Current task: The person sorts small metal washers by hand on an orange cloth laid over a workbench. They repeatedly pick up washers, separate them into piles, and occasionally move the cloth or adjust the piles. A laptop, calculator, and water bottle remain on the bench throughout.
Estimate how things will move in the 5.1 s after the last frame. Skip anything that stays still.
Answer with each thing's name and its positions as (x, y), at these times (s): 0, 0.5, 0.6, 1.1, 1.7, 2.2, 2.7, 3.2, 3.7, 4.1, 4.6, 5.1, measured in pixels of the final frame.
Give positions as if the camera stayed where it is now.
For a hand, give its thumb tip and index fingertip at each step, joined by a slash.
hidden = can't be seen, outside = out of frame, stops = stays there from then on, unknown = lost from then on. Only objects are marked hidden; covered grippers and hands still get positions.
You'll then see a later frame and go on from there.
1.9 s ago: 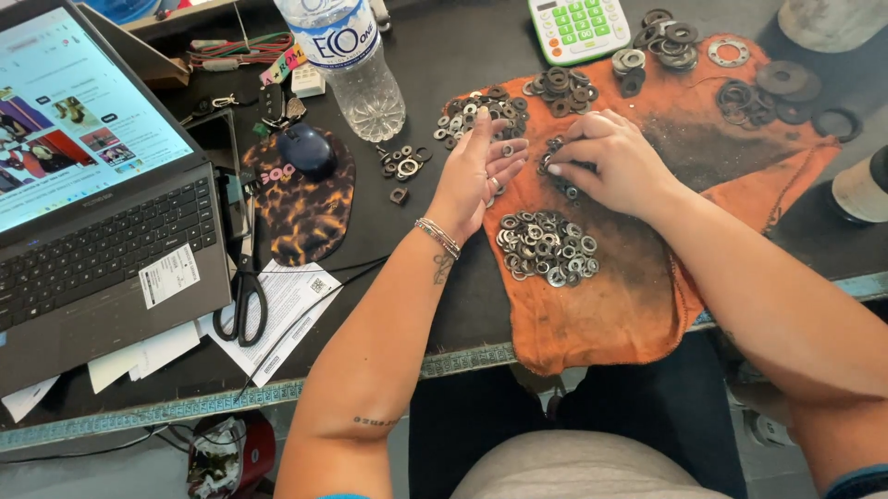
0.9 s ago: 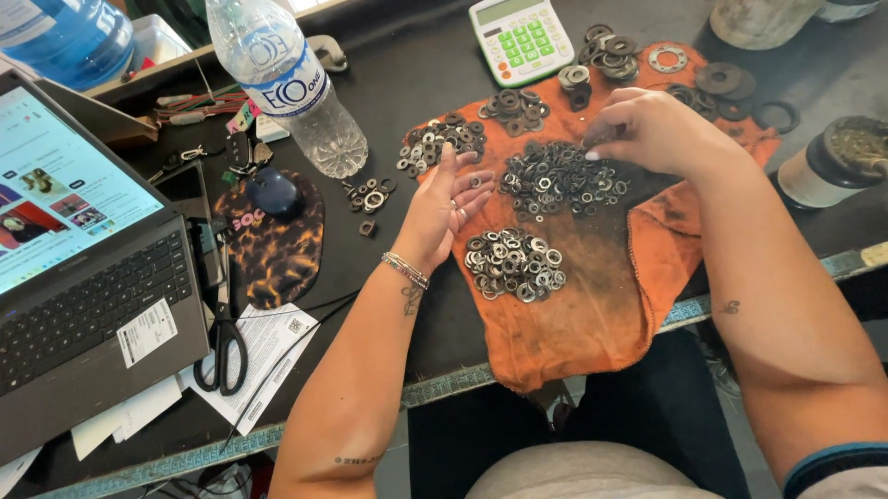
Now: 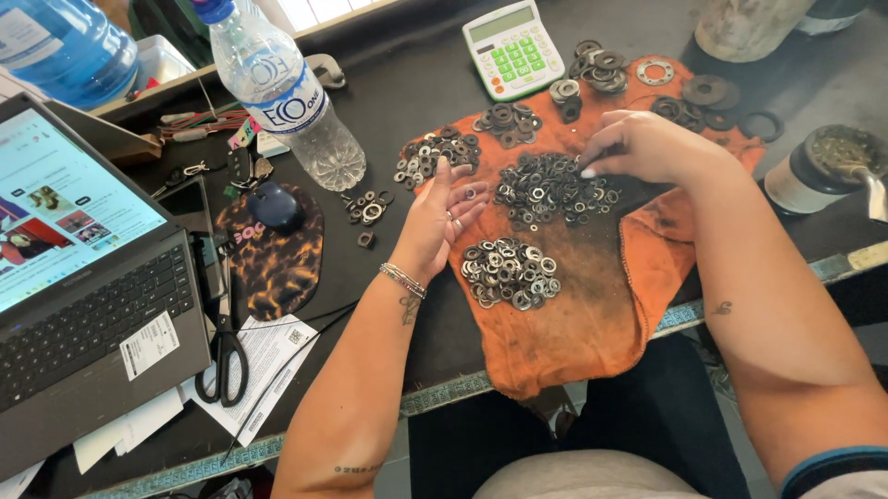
small metal washer: (469, 194) (476, 195) (477, 197) (504, 191) hidden hidden hidden (480, 198) (485, 205) (487, 207) (493, 210) (496, 211)
small dark metal washer: hidden (570, 158) (569, 157) (527, 178) (510, 194) (489, 183) hidden hidden hidden hidden hidden hidden
left hand: (439, 158)/(468, 166) (452, 164)/(478, 169) (456, 166)/(478, 169) (494, 182)/(507, 163) (513, 202)/(516, 184) (480, 185)/(492, 184) (462, 169)/(494, 183) (471, 175)/(485, 175) (477, 179)/(489, 177) (497, 220)/(489, 175) (507, 237)/(497, 173) (508, 234)/(496, 176)
right hand: (592, 172)/(582, 160) (580, 163)/(575, 159) (582, 161)/(574, 156) (537, 179)/(534, 166) (512, 198)/(511, 187) (554, 172)/(551, 154) (549, 181)/(545, 159) (552, 177)/(546, 159) (548, 180)/(543, 161) (522, 193)/(512, 162) (500, 220)/(495, 202) (504, 212)/(499, 193)

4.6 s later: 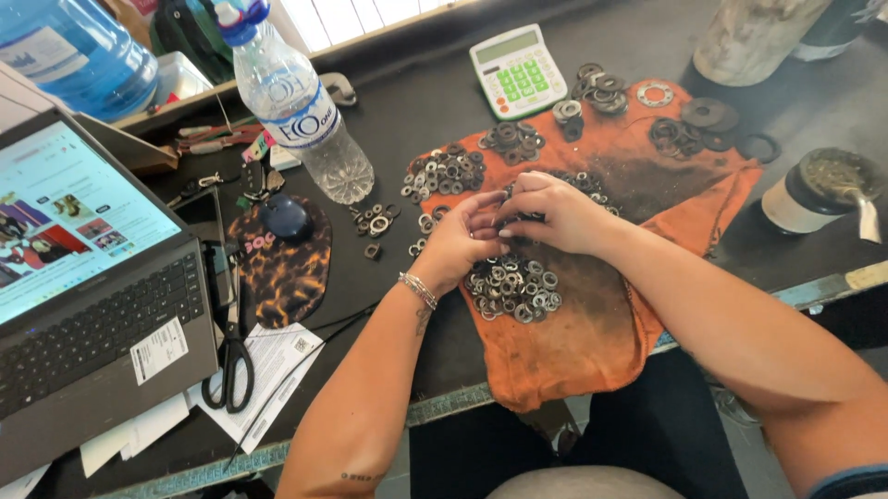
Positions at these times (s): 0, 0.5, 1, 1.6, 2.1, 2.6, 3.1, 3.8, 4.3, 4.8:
left hand: (511, 252)/(502, 190) (512, 249)/(501, 193) (512, 237)/(503, 196) (479, 191)/(496, 195) (478, 189)/(496, 199) (482, 192)/(496, 199) (489, 194)/(503, 189) (469, 182)/(491, 172) (475, 187)/(492, 179) (513, 223)/(520, 205)
right hand: (504, 235)/(500, 218) (509, 228)/(504, 209) (511, 223)/(509, 212) (526, 229)/(524, 216) (503, 285)/(495, 276) (564, 170)/(560, 145) (577, 171)/(568, 155) (545, 206)/(542, 192) (529, 199)/(519, 167) (558, 160)/(560, 104)

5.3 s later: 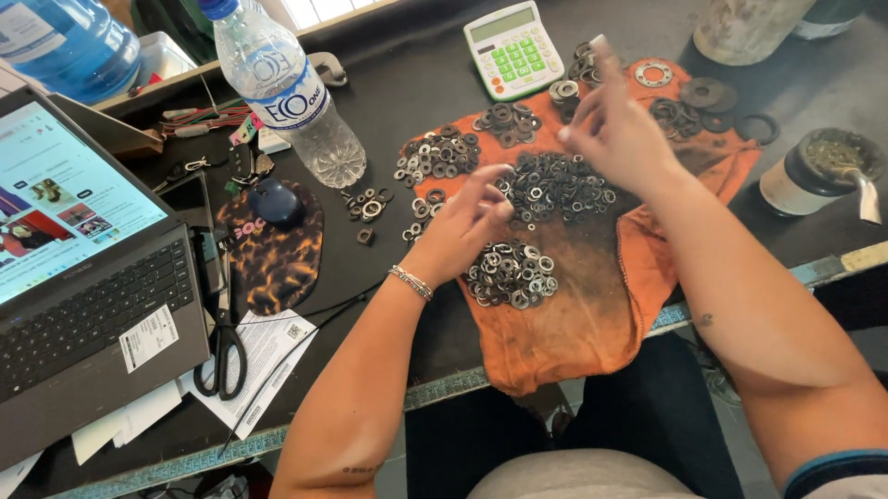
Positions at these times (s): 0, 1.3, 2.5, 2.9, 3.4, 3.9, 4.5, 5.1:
left hand: (511, 206)/(508, 169) (488, 185)/(455, 133) (491, 185)/(459, 135) (493, 187)/(461, 136) (492, 189)/(465, 138) stops
right hand: (567, 137)/(602, 41) (535, 175)/(527, 163) (564, 167)/(564, 150) (547, 177)/(548, 166) (560, 217)/(552, 173) (562, 176)/(560, 134) (561, 184)/(556, 136) (555, 197)/(552, 181)

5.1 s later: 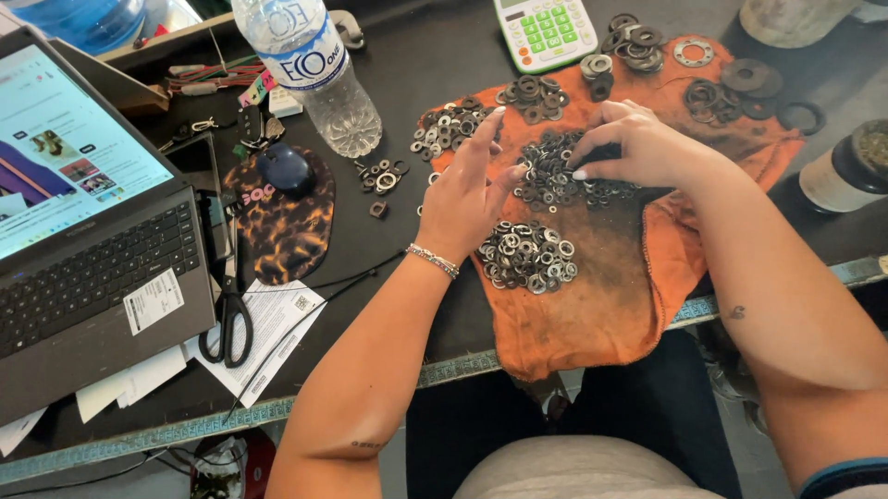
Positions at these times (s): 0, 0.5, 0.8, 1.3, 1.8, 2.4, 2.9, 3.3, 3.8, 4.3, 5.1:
left hand: (522, 170)/(496, 111) (517, 168)/(497, 113) (517, 168)/(497, 114) (515, 168)/(496, 114) (517, 169)/(496, 113) (521, 168)/(497, 111) (522, 169)/(498, 112) (523, 169)/(499, 113) (523, 171)/(500, 113) (534, 196)/(539, 138) (543, 196)/(540, 138)
right hand: (579, 179)/(576, 162) (575, 159)/(564, 139) (573, 167)/(561, 158) (575, 165)/(578, 154) (578, 151)/(568, 140) (567, 162)/(566, 148) (563, 154)/(565, 142) (561, 164)/(562, 149) (585, 150)/(586, 131) (553, 198)/(553, 153) (722, 19)/(669, 14)

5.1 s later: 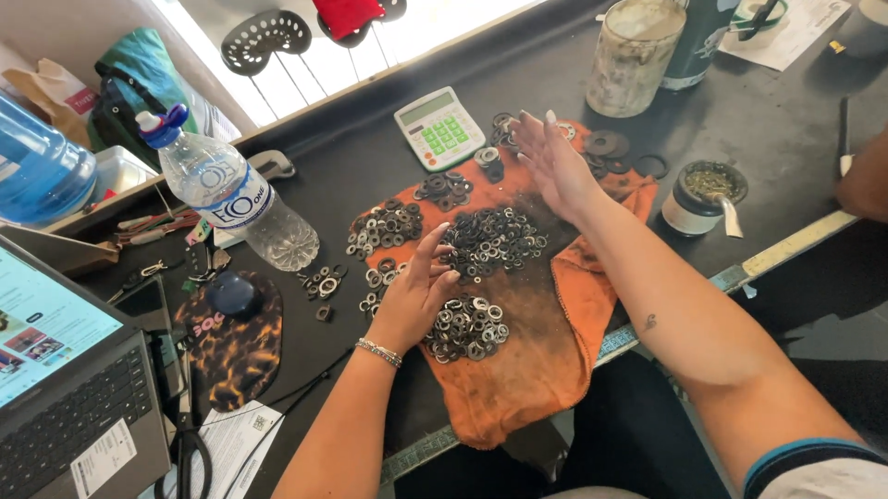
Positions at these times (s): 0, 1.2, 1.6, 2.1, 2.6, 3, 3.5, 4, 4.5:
small silver washer: hidden hidden hidden hidden hidden (474, 213) (447, 251) (442, 246) (438, 238)
left hand: (456, 273)/(443, 226) (411, 246)/(387, 211) (414, 247)/(390, 212) (421, 249)/(396, 214) (429, 253)/(405, 213) (434, 255)/(415, 220) (453, 263)/(438, 224) (437, 250)/(437, 234) (412, 237)/(436, 229)
right hand: (554, 117)/(523, 115) (468, 234)/(464, 244) (499, 229)/(488, 213) (498, 234)/(490, 224) (482, 237)/(481, 228) (479, 215)/(478, 210) (450, 256)/(451, 249) (448, 244)/(448, 238) (444, 261)/(442, 244)

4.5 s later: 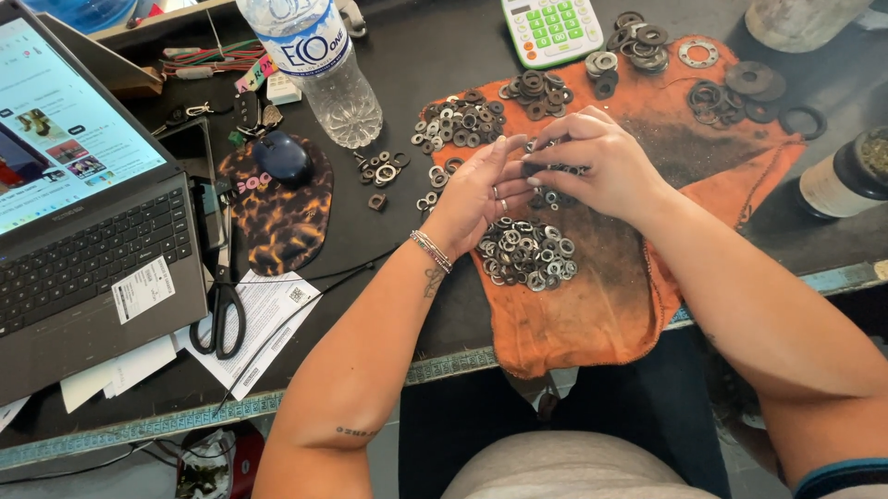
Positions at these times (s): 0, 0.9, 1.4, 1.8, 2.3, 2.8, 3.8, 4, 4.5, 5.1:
left hand: (502, 139)/(526, 137) (516, 175)/(525, 197) (489, 137)/(501, 148) (489, 140)/(494, 141) (470, 125)/(475, 117) (466, 123)/(471, 114) (518, 162)/(512, 133) (525, 167)/(523, 139) stops
right hand: (530, 176)/(534, 156) (578, 157)/(574, 142) (582, 151)/(580, 135) (585, 152)/(577, 138) (596, 120)/(593, 114) (561, 137)/(552, 133) (606, 103)/(592, 106) (608, 101)/(596, 118) (590, 129)/(589, 116) (576, 178)/(574, 158)

